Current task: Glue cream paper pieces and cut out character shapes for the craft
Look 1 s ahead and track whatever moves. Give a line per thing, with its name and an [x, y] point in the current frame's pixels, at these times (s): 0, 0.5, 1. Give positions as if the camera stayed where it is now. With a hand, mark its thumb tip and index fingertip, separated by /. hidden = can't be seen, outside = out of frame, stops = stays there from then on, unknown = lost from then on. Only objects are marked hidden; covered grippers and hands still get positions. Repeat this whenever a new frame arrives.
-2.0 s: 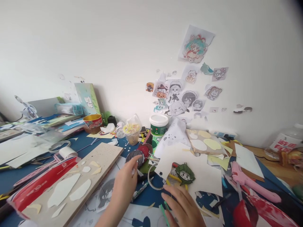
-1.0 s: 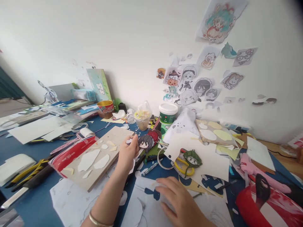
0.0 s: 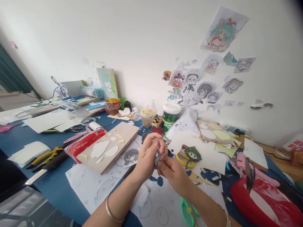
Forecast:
small gray printed paper cutout: [157, 158] [137, 189] outside
left hand: [160, 141]/[161, 139] [135, 137]/[137, 136] [121, 193]/[124, 189]
right hand: [158, 159]/[161, 173] [141, 197]/[139, 182] [148, 189]/[146, 197]

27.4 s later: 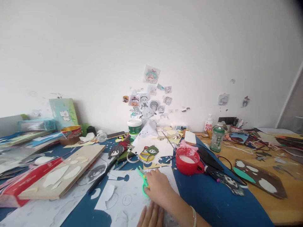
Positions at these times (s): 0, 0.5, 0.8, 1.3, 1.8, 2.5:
green scissors: [144, 182] [156, 174] [167, 174] [169, 181] stops
right hand: [147, 187]/[146, 180] [163, 177]/[158, 171] [173, 179]/[170, 176] [158, 151]/[158, 151] [156, 153]/[158, 151] [156, 151]/[156, 150]

